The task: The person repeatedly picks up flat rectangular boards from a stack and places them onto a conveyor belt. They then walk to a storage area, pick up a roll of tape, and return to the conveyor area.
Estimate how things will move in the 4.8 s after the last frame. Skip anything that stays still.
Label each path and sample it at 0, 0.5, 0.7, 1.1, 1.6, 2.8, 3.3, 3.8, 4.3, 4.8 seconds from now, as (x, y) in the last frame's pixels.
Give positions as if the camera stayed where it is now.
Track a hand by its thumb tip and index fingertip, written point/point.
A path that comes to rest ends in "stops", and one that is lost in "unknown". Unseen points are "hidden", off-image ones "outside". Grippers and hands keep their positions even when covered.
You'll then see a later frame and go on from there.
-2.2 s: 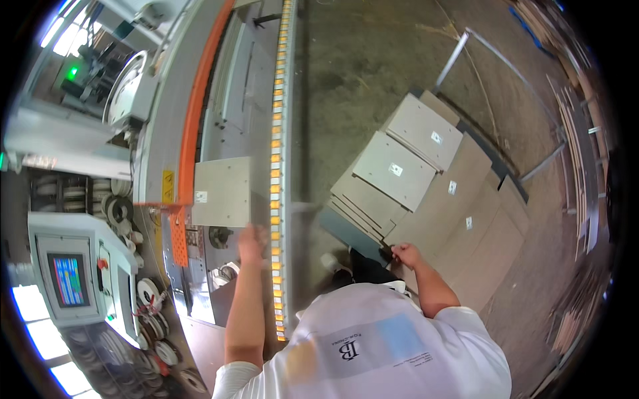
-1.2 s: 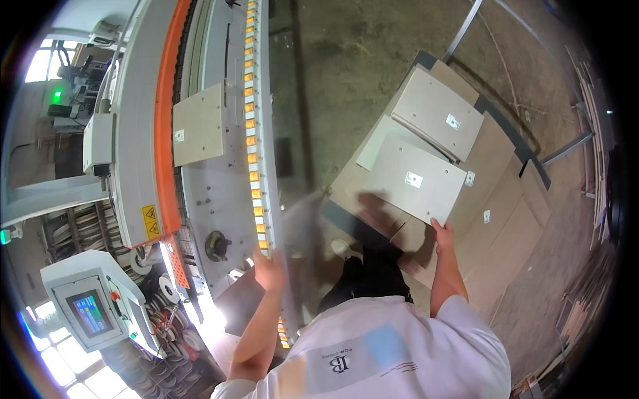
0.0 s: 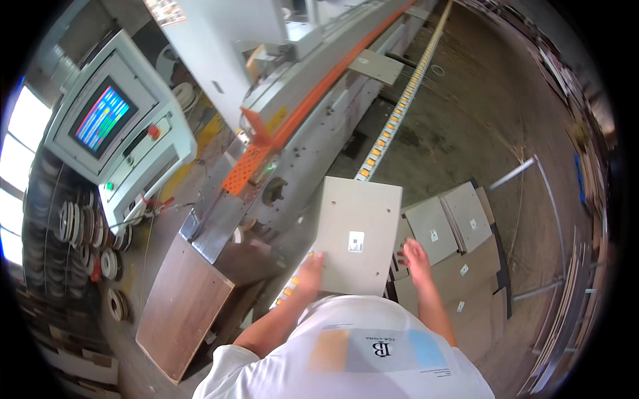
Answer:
beige rectangular board with label: (357, 235) (262, 230) (255, 222) (263, 204) (307, 168) (383, 58) stops
beige rectangular board with label: (431, 231) (431, 231) (431, 231) (431, 231) (431, 231) (429, 229) (433, 225) (423, 237) (369, 233) (286, 217)
left hand: (319, 255)/(323, 261) (262, 256)/(269, 256) (258, 248)/(264, 247) (263, 230)/(269, 228) (281, 191)/(290, 189) (330, 222)/(315, 214) (334, 222)/(321, 213) (366, 247)/(364, 245) (324, 263)/(328, 257) (274, 262)/(271, 255)
right hand: (407, 247)/(405, 242) (391, 283)/(392, 279) (393, 285)/(394, 283) (403, 293)/(403, 293) (397, 289)/(397, 290) (413, 262)/(419, 269) (423, 260)/(419, 264) (431, 294)/(432, 287) (417, 277)/(417, 269) (386, 276)/(384, 280)

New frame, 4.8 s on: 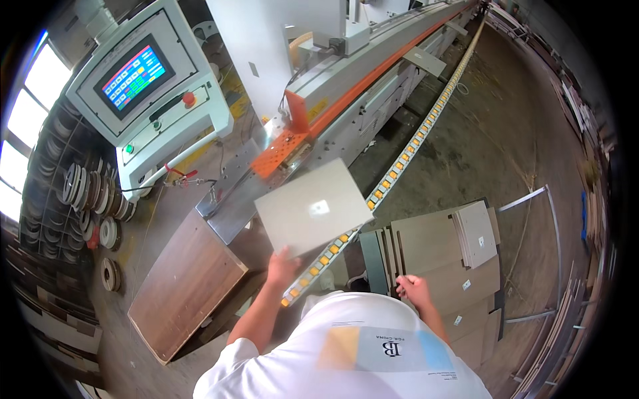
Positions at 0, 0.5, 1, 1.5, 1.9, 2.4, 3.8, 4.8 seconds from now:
beige rectangular board with label: (313, 207) (280, 188) (305, 163) (335, 127) stops
beige rectangular board with label: (475, 234) (475, 234) (475, 234) (475, 234) (477, 235) (480, 236) (373, 233) (309, 184)
left hand: (293, 251)/(290, 244) (276, 221)/(269, 218) (282, 187)/(289, 187) (352, 223)/(342, 212) (344, 227)/(335, 212) (345, 227)/(336, 214) (334, 252)/(333, 254) (293, 208)/(297, 209)
right hand: (401, 279)/(398, 283) (406, 306)/(403, 307) (403, 307)/(399, 309) (416, 295)/(413, 298) (459, 272)/(462, 280) (466, 275)/(462, 280) (421, 262)/(422, 256) (412, 306)/(412, 305)

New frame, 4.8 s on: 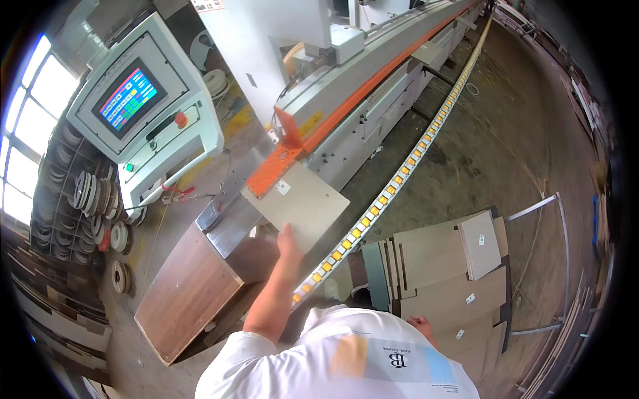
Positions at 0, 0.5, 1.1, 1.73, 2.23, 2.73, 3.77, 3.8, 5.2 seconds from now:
beige rectangular board with label: (299, 201) (339, 173) (428, 70) (428, 70) (428, 70) (428, 70) (428, 70) (428, 70) hidden
beige rectangular board with label: (480, 244) (480, 244) (480, 244) (477, 251) (479, 263) (448, 261) (348, 269) (342, 267) (316, 168)
left hand: (287, 223)/(291, 223) (313, 194)/(322, 198) (353, 225)/(342, 216) (353, 225)/(342, 215) (354, 228)/(339, 217) (381, 258)/(383, 254) (313, 283)/(316, 279) (309, 281)/(312, 278) (307, 209)/(311, 212)
right hand: (409, 319)/(410, 318) (410, 314)/(408, 318) (455, 282)/(455, 288) (459, 288)/(457, 295) (451, 293)/(447, 294) (438, 313)/(445, 297) (367, 246)/(367, 232) (378, 245)/(379, 232) (404, 314)/(401, 321)

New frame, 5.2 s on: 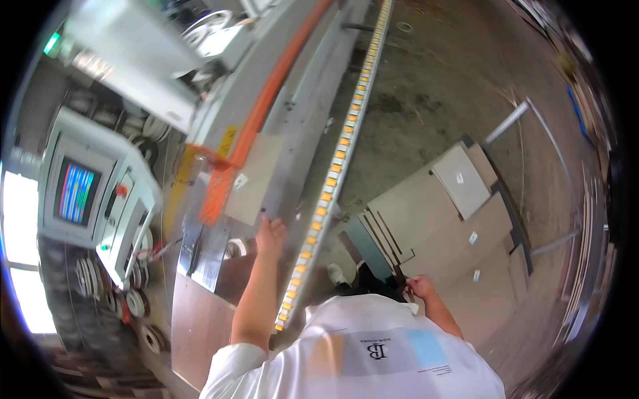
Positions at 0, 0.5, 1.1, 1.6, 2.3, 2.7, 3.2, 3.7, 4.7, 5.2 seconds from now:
beige rectangular board with label: (254, 180) (315, 30) (315, 30) (315, 30) (315, 30) (315, 30) (315, 30) (315, 30) hidden hidden
beige rectangular board with label: (461, 181) (461, 181) (459, 182) (454, 190) (444, 212) (393, 239) (300, 238) (237, 231) (271, 138) (271, 138)
left hand: (267, 218)/(274, 219) (325, 204)/(309, 195) (320, 207)/(306, 198) (321, 207)/(308, 201) (343, 212)/(332, 193) (339, 256)/(342, 248) (278, 273)/(281, 267) (251, 265)/(246, 259) (322, 216)/(309, 204) (317, 218)/(303, 205)
right hand: (408, 280)/(408, 288) (430, 242)/(428, 249) (460, 219)/(459, 225) (446, 233)/(445, 240) (442, 261)/(443, 255) (417, 286)/(425, 261) (375, 260)/(375, 253) (397, 284)/(398, 284) (416, 258)/(417, 261) (458, 218)/(466, 226)

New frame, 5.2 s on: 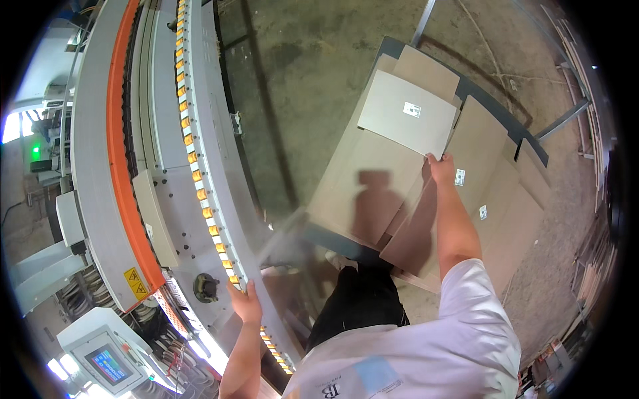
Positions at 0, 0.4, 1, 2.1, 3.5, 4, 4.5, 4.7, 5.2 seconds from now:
beige rectangular board with label: (407, 114) (407, 116) (384, 221) (263, 364) (191, 277) (163, 234) (163, 234) (163, 234) hidden
left hand: (250, 283)/(232, 277) (251, 282)/(232, 276) (264, 283)/(236, 276) (280, 359)/(282, 349) (204, 301)/(207, 292) (243, 307)/(243, 304) (348, 289)/(347, 283) (372, 269)/(368, 259) (386, 192)/(380, 187)
right hand: (428, 155)/(445, 156) (421, 158)/(432, 159) (424, 249)/(425, 237) (249, 359)/(229, 353) (393, 300)/(398, 291) (420, 316)/(420, 313) (437, 296)/(436, 294) (445, 278)/(446, 274) (462, 218)/(474, 206)

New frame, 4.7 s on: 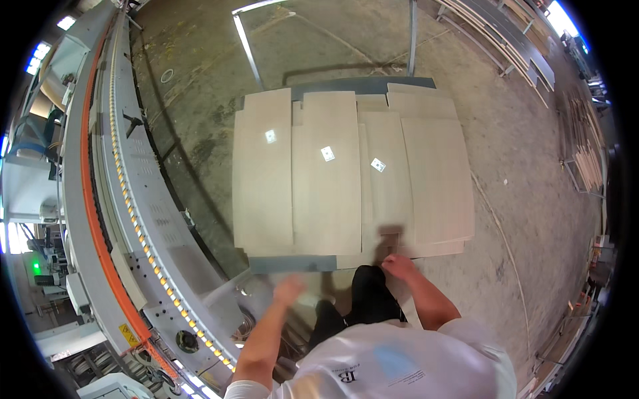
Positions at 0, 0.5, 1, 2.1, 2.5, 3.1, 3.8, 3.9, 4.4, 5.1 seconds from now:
left hand: (302, 285)/(297, 277) (288, 219)/(283, 217) (282, 201)/(277, 201) (259, 139)/(254, 139) (251, 137)/(241, 132) (280, 141)/(275, 144) (358, 76)/(360, 80) (358, 76)/(358, 80) outside/(359, 0) outside/(317, 1)
right hand: (384, 264)/(387, 261) (371, 204)/(380, 188) (364, 174)/(370, 157) (325, 100)/(327, 88) (309, 91)/(311, 81) (392, 124)/(392, 141) (438, 67)/(439, 74) (447, 66)/(447, 71) (437, 22)/(438, 25) outside

